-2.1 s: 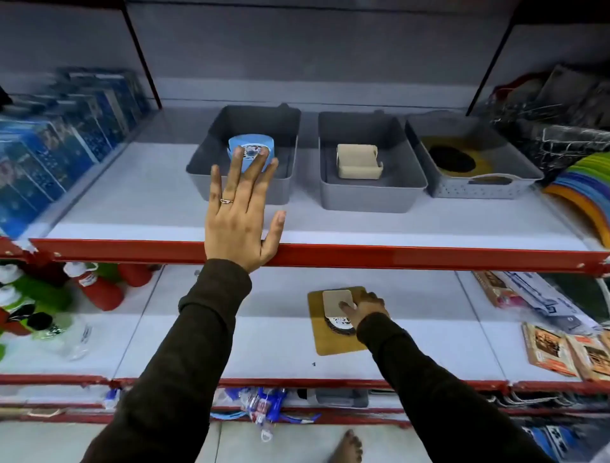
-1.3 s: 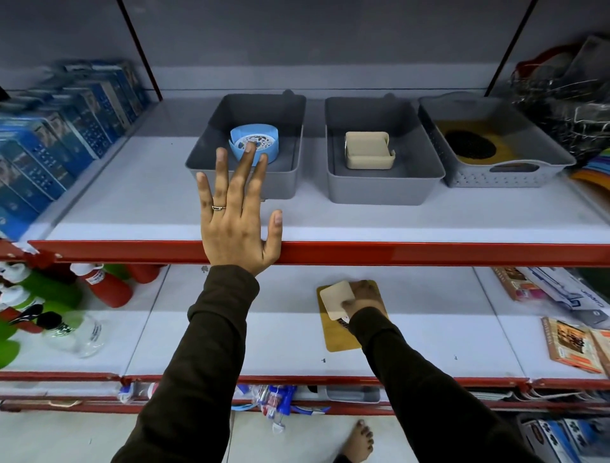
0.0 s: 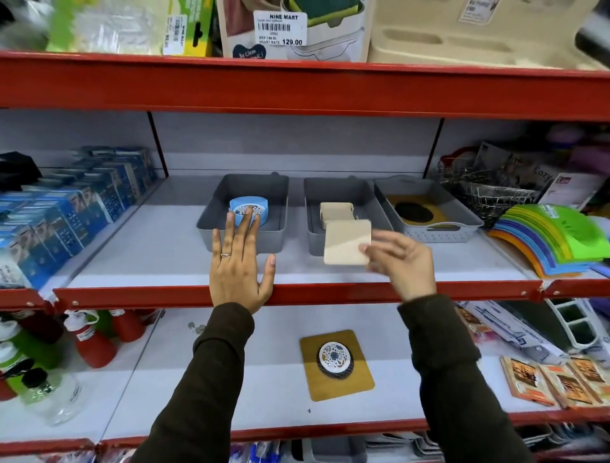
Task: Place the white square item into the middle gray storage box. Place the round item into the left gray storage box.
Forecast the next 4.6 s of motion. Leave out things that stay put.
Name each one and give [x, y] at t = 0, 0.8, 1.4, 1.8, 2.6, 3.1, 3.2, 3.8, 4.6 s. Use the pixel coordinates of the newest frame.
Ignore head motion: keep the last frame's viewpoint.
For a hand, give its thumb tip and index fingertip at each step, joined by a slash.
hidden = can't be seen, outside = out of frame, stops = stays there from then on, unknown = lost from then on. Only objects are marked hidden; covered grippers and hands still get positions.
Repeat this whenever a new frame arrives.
white square coaster: [347, 242] [338, 214] stops
round floral coaster: [335, 357] [335, 357] [335, 357] [333, 353] [333, 352] [341, 267] [339, 265] [269, 197] [250, 209]
right hand: [362, 252]/[368, 236] [350, 198]/[354, 193] [340, 340]/[337, 339] [323, 362]/[349, 356] [339, 360]/[346, 354] [350, 282]/[366, 272] [353, 282]/[366, 271] [275, 199]/[278, 198] [293, 211]/[290, 204]

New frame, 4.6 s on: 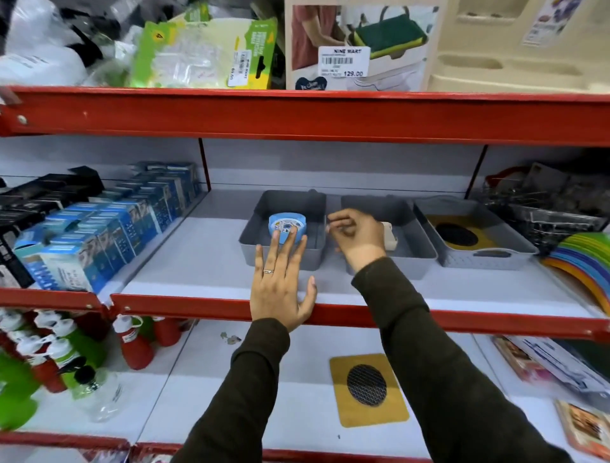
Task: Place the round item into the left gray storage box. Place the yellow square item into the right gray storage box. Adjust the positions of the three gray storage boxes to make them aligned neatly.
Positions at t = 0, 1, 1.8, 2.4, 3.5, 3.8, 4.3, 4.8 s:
yellow square trivet with black mesh: [368, 389] [370, 393] [487, 376] [502, 238] [472, 227] [471, 228] [459, 229] [459, 229]
left hand: [310, 277]/[295, 235] [339, 415]/[339, 405] [428, 403]/[420, 373] [478, 258]/[458, 244] [459, 234]/[441, 232] [455, 231]/[441, 233] [422, 211]/[410, 188] [297, 222]/[292, 208]
right hand: [332, 230]/[330, 222] [404, 419]/[402, 409] [559, 439]/[550, 403] [558, 257]/[555, 248] [502, 237]/[507, 230] [522, 232]/[514, 233] [450, 211]/[455, 190] [331, 215]/[326, 203]

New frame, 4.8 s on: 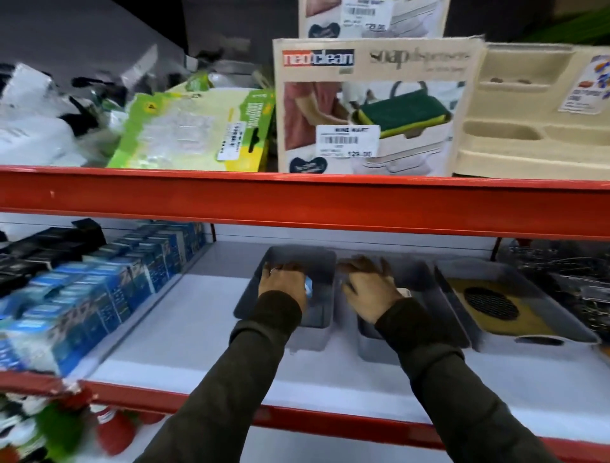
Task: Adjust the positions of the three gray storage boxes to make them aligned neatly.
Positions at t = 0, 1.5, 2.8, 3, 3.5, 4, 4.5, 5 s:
white square coaster: [403, 292] hidden [393, 301] [401, 301] [395, 302] [395, 302] [395, 302] [419, 336]
yellow square trivet with black mesh: [493, 305] [493, 305] [493, 305] [493, 305] [493, 305] [493, 305] [493, 305] [546, 352]
gray storage box with cream holder: [405, 307] [405, 307] [405, 307] [405, 307] [405, 307] [405, 307] [399, 311] [435, 350]
perforated gray storage box: [510, 307] [510, 307] [510, 307] [510, 307] [505, 305] [504, 304] [522, 314] [573, 368]
cream square coaster holder: hidden hidden [393, 307] [401, 308] [395, 308] [395, 308] [395, 308] [419, 343]
left hand: [301, 292]/[297, 274] [311, 251]/[310, 246] [389, 303]/[386, 304] [408, 298]/[394, 285] [523, 326]/[514, 330] [516, 329]/[501, 329] [466, 319]/[442, 339] [537, 377]/[511, 396]
right hand: [341, 285]/[335, 270] [353, 264]/[344, 250] [413, 298]/[409, 296] [438, 279]/[428, 267] [543, 324]/[532, 335] [539, 325]/[535, 341] [540, 340]/[531, 353] outside/[593, 423]

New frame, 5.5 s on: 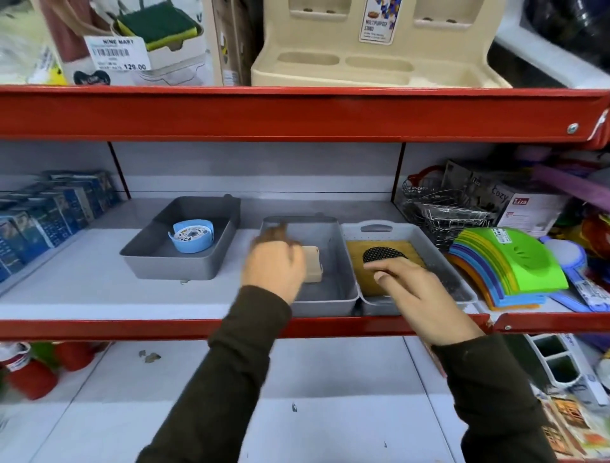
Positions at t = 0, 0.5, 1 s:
round floral coaster: [192, 233] [195, 243] [209, 262]
gray storage box with blue holder: [184, 238] [188, 246] [202, 267]
blue round coaster holder: [192, 237] [196, 246] [210, 266]
left hand: [292, 239]/[291, 246] [209, 295]/[207, 269] [238, 321]/[235, 302]
right hand: [379, 272]/[362, 266] [282, 309]/[271, 301] [281, 312]/[272, 299]

